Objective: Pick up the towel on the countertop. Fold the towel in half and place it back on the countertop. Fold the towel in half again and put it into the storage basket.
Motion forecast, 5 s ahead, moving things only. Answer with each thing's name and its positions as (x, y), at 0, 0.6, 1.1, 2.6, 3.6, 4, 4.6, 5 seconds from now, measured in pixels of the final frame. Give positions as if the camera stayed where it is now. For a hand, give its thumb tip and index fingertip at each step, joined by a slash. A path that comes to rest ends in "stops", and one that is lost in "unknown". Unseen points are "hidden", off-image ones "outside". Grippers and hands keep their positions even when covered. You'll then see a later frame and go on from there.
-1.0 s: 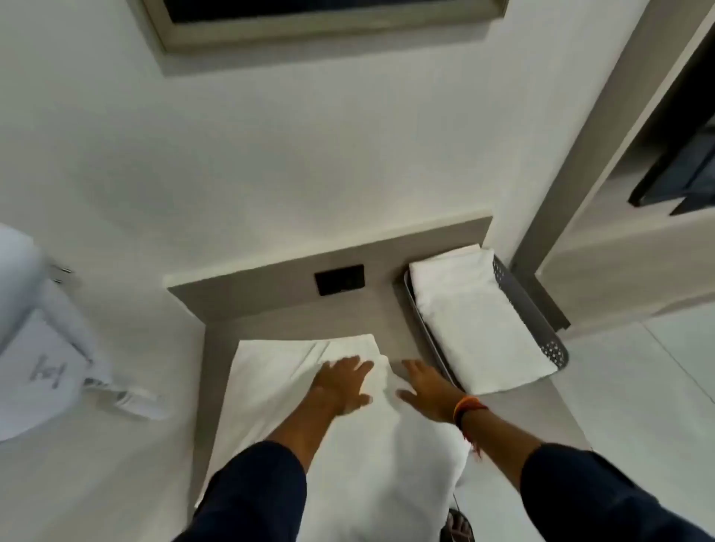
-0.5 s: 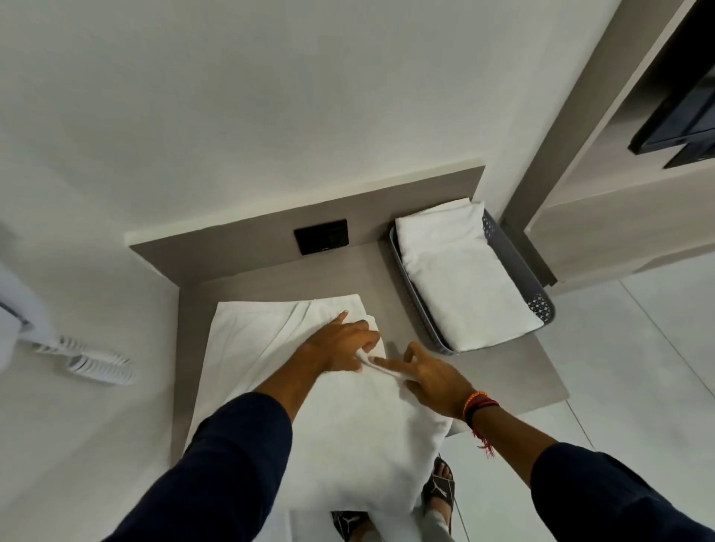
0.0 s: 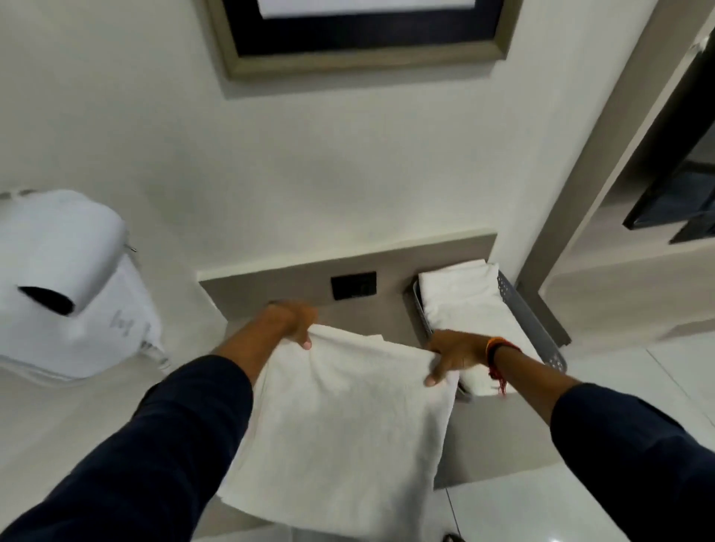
white towel: (344, 425) (294, 188) (304, 178) (354, 420) (354, 393) (353, 390) (361, 439) (358, 441)
left hand: (308, 351)/(306, 333) outside outside (281, 385)/(275, 374) (363, 399)/(344, 369) (326, 483)/(328, 438) (318, 420)/(300, 417) (316, 423)/(304, 411)
right hand: (432, 388)/(435, 378) outside outside (433, 350)/(420, 350) (374, 403)/(378, 368) (420, 469)/(400, 421) (420, 397)/(418, 393) (381, 403)/(382, 373)

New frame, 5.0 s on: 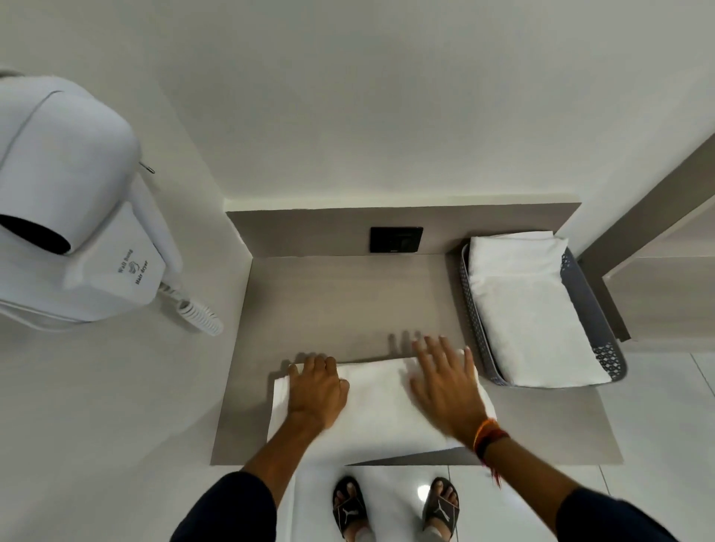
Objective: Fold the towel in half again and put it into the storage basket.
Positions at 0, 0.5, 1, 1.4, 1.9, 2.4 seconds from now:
white towel: (380, 408) (384, 411) (398, 404) (420, 418) (555, 336) (561, 337)
left hand: (338, 381)/(326, 365) (386, 404)/(377, 367) (375, 373)/(339, 350) (408, 383)/(367, 351) (534, 297)/(493, 265) (549, 295)/(532, 262)
right hand: (411, 376)/(416, 343) (389, 412)/(397, 370) (405, 344)/(428, 312) (420, 390)/(436, 343) (563, 297)/(581, 259) (566, 297)/(573, 265)

